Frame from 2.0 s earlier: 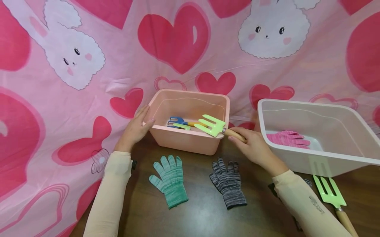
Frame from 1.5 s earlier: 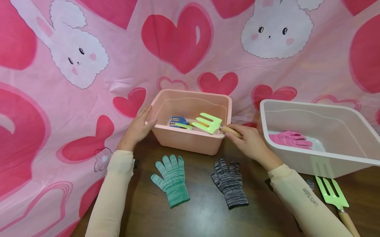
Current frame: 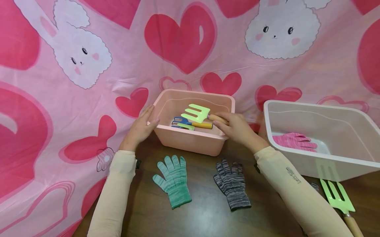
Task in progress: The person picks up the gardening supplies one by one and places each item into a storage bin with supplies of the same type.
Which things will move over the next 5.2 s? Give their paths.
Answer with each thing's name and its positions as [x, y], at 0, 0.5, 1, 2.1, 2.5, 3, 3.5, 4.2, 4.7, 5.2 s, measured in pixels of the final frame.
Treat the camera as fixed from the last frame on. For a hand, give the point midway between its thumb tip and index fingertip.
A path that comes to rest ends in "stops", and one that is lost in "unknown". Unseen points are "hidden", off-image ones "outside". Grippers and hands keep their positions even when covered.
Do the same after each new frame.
green garden fork with wooden handle: [206, 116] [201, 114] [198, 114] [190, 117] [188, 118] [186, 121] [185, 121] [189, 126] [191, 128] [191, 128]
right hand: [212, 119] [207, 117] [203, 117] [196, 118] [194, 120] [192, 122] [192, 123] [190, 121] [193, 121] [204, 124]

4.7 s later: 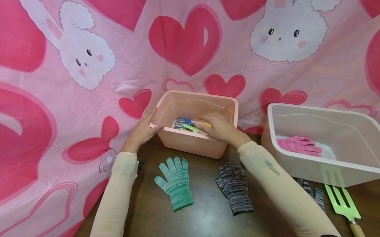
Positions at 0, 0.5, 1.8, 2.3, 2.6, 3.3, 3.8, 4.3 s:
right hand: [196, 123] [207, 127] [238, 147] [245, 164] [247, 169] [251, 176] [260, 180] [269, 185]

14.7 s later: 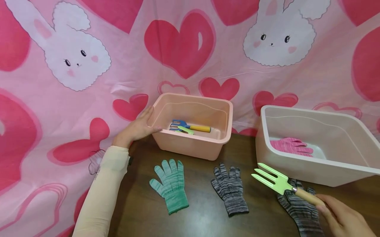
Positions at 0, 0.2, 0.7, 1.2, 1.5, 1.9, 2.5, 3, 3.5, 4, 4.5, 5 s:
green garden fork with wooden handle: [289, 187] [288, 185] [284, 179] [279, 171] [278, 169] [273, 162] [265, 156] [262, 154] [257, 150] [247, 144] [237, 138] [231, 135]
right hand: [317, 201] [317, 199] [312, 193] [308, 186] [306, 181] [302, 175] [292, 167] [289, 164] [282, 159] [272, 153] [260, 146] [252, 142]

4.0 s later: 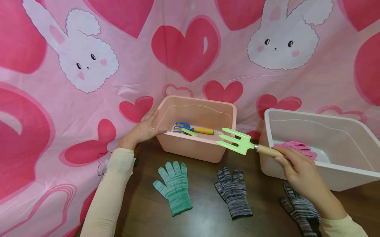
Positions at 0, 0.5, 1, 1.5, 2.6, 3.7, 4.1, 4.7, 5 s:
green garden fork with wooden handle: [251, 145] [241, 139] [235, 136] [229, 132] [216, 123] [199, 117] [196, 115] [192, 115] [191, 117]
right hand: [275, 155] [264, 148] [256, 143] [250, 138] [235, 126] [216, 119] [213, 118] [209, 117] [206, 117]

